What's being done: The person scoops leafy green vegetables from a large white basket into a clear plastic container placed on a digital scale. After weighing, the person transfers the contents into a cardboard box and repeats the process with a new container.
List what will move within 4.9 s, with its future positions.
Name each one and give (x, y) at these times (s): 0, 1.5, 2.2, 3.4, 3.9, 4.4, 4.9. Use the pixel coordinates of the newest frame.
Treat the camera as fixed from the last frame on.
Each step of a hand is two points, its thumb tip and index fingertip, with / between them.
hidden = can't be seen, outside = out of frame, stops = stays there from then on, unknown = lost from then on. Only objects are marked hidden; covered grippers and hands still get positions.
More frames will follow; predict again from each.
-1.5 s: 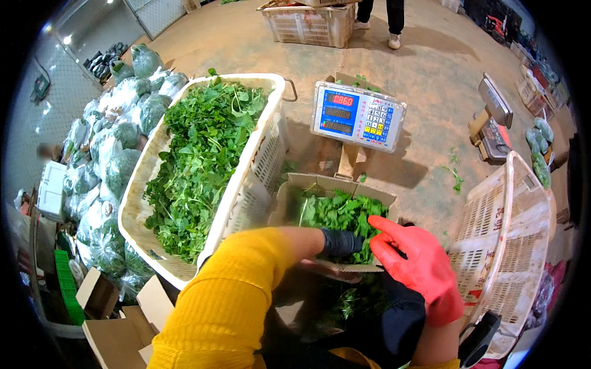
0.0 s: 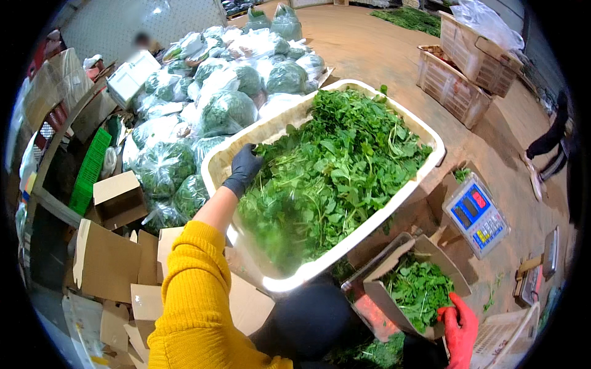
bunch of leafy greens: hidden (326, 170) (341, 178) (265, 125) (385, 95) (450, 295) (419, 287)
left hand: (263, 155)/(260, 149) (339, 156)/(329, 173) (329, 206)/(328, 191) (251, 161)/(260, 153) (340, 124)/(350, 115) (423, 279)/(438, 272) (396, 275)/(404, 273)
right hand: (452, 312)/(454, 298) (438, 294)/(442, 289) (434, 307)/(438, 296) (450, 321)/(454, 308) (457, 325)/(460, 311) (479, 330)/(481, 317) (465, 275)/(479, 261)

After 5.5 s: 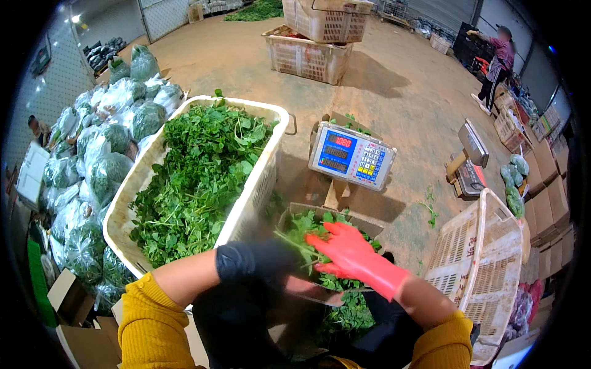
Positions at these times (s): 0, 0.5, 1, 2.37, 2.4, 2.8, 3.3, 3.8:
bunch of leafy greens: (325, 240) (336, 248) (329, 247) (301, 250) stops
bunch of leafy greens: hidden hidden hidden hidden hidden (219, 188) (211, 197) (175, 185)
left hand: (286, 275)/(292, 271) (310, 234)/(307, 228) (324, 274)/(325, 271) (177, 211)/(170, 202) (185, 208)/(178, 198) (217, 203)/(212, 200) (210, 208)/(202, 204) (171, 217)/(175, 210)
right hand: (324, 262)/(313, 237) (354, 250)/(350, 210) (336, 278)/(338, 268) (311, 268)/(309, 227) (310, 265)/(310, 226) (332, 237)/(332, 222) (330, 240)/(330, 224) (335, 241)/(334, 224)

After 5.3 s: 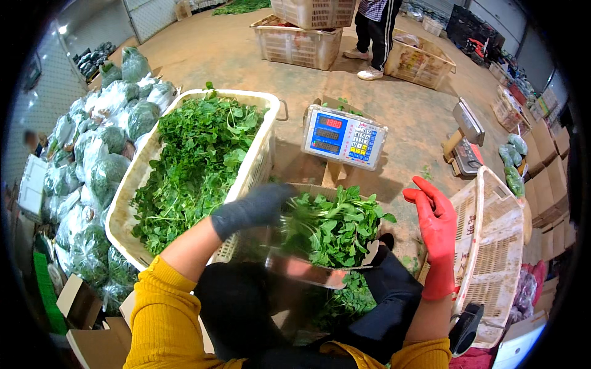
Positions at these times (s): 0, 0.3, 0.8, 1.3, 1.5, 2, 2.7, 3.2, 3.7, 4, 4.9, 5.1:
open cardboard box of greens: (328, 228) (328, 228) (328, 228) (328, 228) (328, 226) (316, 225) (321, 222) (405, 198) (411, 186) (397, 174) stops
bunch of leafy greens: (337, 224) (333, 222) (335, 225) (409, 171) stops
left hand: (281, 211)/(295, 193) (294, 212)/(303, 194) (326, 237)/(330, 227) (302, 216)/(304, 205) (276, 207)/(260, 205) (285, 235)/(282, 224) (269, 229)/(274, 220) (346, 220)/(348, 203) (378, 191)/(375, 186) (360, 210)/(358, 201) (146, 289)/(159, 290) (120, 323)/(145, 328)
right hand: (419, 196)/(418, 182) (369, 208)/(377, 183) (331, 255)/(347, 228) (358, 223)/(366, 211) (377, 229)/(385, 239) (354, 240)/(360, 247) (373, 241)/(373, 244) (444, 210)/(450, 205) (427, 209)/(432, 209) (428, 203)/(430, 206) (359, 254)/(358, 264) (345, 287)/(346, 289)

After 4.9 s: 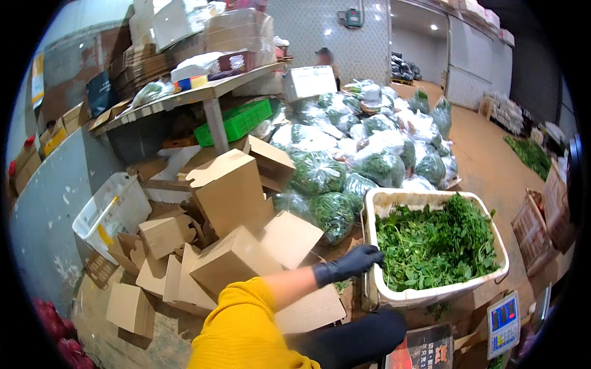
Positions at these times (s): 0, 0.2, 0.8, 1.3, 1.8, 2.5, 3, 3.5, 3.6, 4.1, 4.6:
left hand: (384, 254)/(381, 264) (330, 232)/(331, 256) (275, 237)/(285, 248) (279, 244)/(287, 246) (354, 273)/(366, 267) (399, 338)/(417, 335) (363, 334)/(376, 333) (327, 315)/(323, 309) (271, 341)/(267, 335) outside (104, 340)/(108, 343)
right hand: outside outside outside outside outside (430, 346)/(432, 343) (394, 352)/(390, 358) outside unknown

